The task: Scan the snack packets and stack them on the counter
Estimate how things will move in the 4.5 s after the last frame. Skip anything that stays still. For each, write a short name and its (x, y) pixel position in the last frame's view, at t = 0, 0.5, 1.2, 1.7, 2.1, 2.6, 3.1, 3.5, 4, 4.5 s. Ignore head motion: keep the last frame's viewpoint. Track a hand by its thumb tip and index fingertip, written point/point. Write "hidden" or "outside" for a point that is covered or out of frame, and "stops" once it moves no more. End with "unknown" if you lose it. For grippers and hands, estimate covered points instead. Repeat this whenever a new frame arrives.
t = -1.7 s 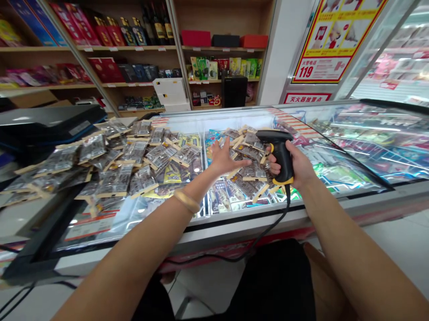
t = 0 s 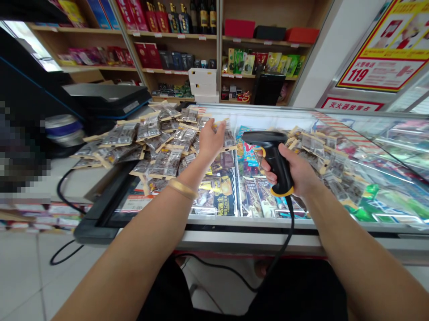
black and yellow barcode scanner: (273, 155) (269, 159) (268, 160) (277, 155) (333, 147) (335, 152) (286, 140) (248, 151) stops
right hand: (275, 141)/(264, 157) (269, 151)/(261, 163) (267, 152)/(263, 165) (278, 142)/(268, 157) (340, 131)/(316, 144) (344, 134)/(320, 146) (290, 119)/(275, 139) (245, 137)/(237, 150) (247, 139)/(241, 153) (249, 141)/(241, 154)

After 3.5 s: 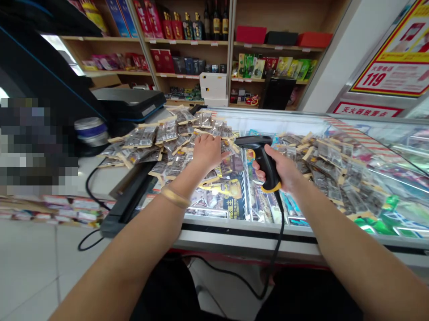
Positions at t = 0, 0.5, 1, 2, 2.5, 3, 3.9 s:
black and yellow barcode scanner: (262, 156) (263, 157) (265, 158) (260, 163) (271, 156) (370, 152) (333, 150)
clear snack packet with tan edges: (222, 147) (226, 141) (222, 141) (215, 142) (217, 141) (292, 145) hidden
right hand: (260, 142)/(251, 154) (263, 144)/(255, 158) (265, 146)/(255, 158) (262, 153)/(251, 163) (271, 142)/(261, 155) (381, 135)/(352, 148) (342, 131)/(317, 146)

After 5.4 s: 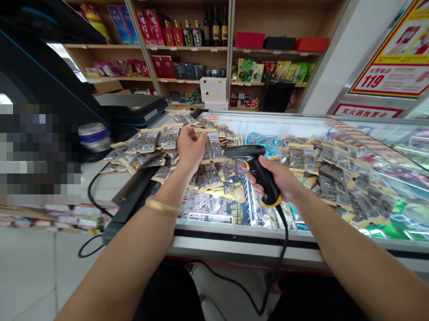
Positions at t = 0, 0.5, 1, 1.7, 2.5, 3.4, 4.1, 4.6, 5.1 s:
black and yellow barcode scanner: (257, 167) (257, 167) (302, 153) (381, 167) (267, 155) (261, 165) (257, 171) (256, 173) (301, 159)
clear snack packet with tan edges: (212, 145) (211, 147) (233, 140) (315, 147) hidden hidden hidden hidden hidden
clear snack packet with tan edges: hidden hidden hidden hidden hidden (202, 169) (205, 154) (205, 155) (231, 142)
left hand: (204, 133)/(198, 132) (204, 135)/(197, 133) (227, 125)/(223, 124) (307, 139)/(305, 135) (195, 145)/(186, 146) (210, 162)/(206, 151) (195, 138)/(196, 136) (195, 139)/(198, 138) (226, 127)/(229, 125)
right hand: (253, 159)/(246, 168) (254, 158)/(246, 168) (305, 136)/(289, 153) (390, 151)/(360, 162) (267, 138)/(256, 151) (258, 151)/(250, 164) (254, 159)/(245, 169) (253, 162)/(245, 173) (302, 142)/(287, 157)

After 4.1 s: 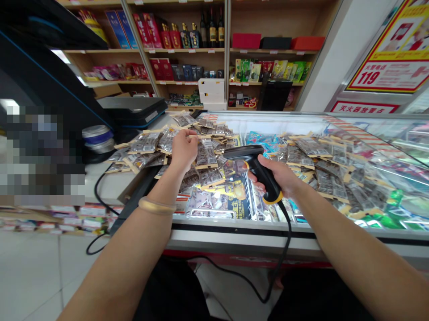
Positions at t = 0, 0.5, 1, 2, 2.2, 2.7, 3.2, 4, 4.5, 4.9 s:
black and yellow barcode scanner: (256, 167) (255, 169) (297, 153) (384, 155) (349, 149) (263, 182) (263, 187) (264, 191) stops
clear snack packet with tan edges: (205, 152) (206, 153) (230, 141) hidden hidden hidden hidden hidden hidden hidden
left hand: (195, 138)/(197, 136) (195, 139)/(198, 137) (225, 126)/(228, 124) (286, 127)/(287, 116) (243, 129)/(244, 120) (216, 177)/(206, 156) (220, 183)/(211, 154) (215, 178)/(206, 155) (217, 177)/(207, 151) (217, 177)/(207, 150)
right hand: (253, 155)/(244, 165) (251, 158)/(244, 169) (298, 137)/(284, 152) (395, 137)/(362, 150) (359, 130)/(329, 146) (259, 169)/(252, 181) (259, 174)/(251, 186) (264, 183)/(254, 193) (267, 186)/(255, 197) (265, 186)/(257, 198)

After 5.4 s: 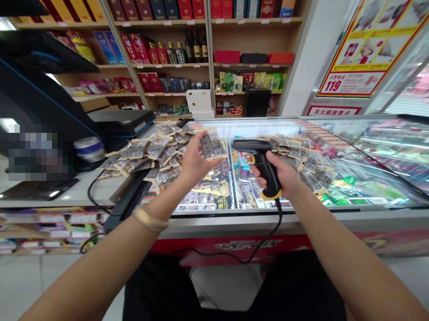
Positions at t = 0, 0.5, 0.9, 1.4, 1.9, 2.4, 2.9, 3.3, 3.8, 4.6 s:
black and yellow barcode scanner: (261, 160) (330, 147) (327, 149) (245, 153) (238, 163) (241, 162) (252, 155) (254, 162) stops
clear snack packet with tan edges: (212, 144) (278, 135) hidden hidden hidden hidden hidden hidden hidden hidden
clear snack packet with tan edges: hidden hidden hidden hidden (202, 164) (203, 163) (214, 145) (216, 149) (215, 151) hidden
left hand: (222, 159)/(209, 133) (286, 144)/(274, 127) (273, 139)/(263, 126) (199, 152)/(196, 154) (211, 167)/(198, 161) (208, 170)/(202, 160) (214, 149)/(214, 145) (215, 151)/(218, 148) (214, 151)/(214, 152) unknown
right hand: (262, 151)/(254, 163) (337, 134)/(318, 145) (333, 136)/(313, 146) (244, 139)/(237, 153) (235, 151)/(230, 162) (237, 150)/(235, 162) (252, 146)/(248, 158) (251, 154)/(249, 165) (249, 157)/(248, 168) (252, 152)/(251, 165)

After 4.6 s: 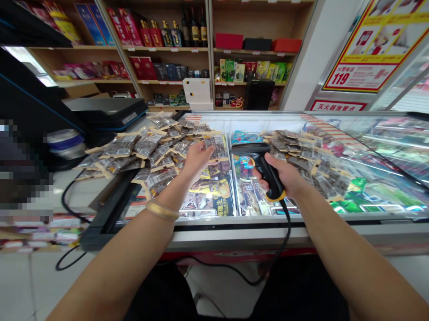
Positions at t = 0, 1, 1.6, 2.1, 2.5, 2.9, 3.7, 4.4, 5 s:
black and yellow barcode scanner: (263, 164) (356, 161) (350, 159) (258, 166) (229, 175) (240, 159) (240, 173) (239, 176) (291, 152)
clear snack packet with tan edges: hidden hidden hidden (159, 170) (166, 179) (188, 146) (197, 158) (197, 161) (239, 148)
right hand: (262, 153)/(258, 167) (365, 146)/(340, 157) (358, 144)/(335, 155) (258, 151)/(249, 165) (224, 164)/(219, 176) (237, 147)/(231, 160) (238, 165)/(233, 176) (236, 168)/(232, 180) (296, 143)/(278, 154)

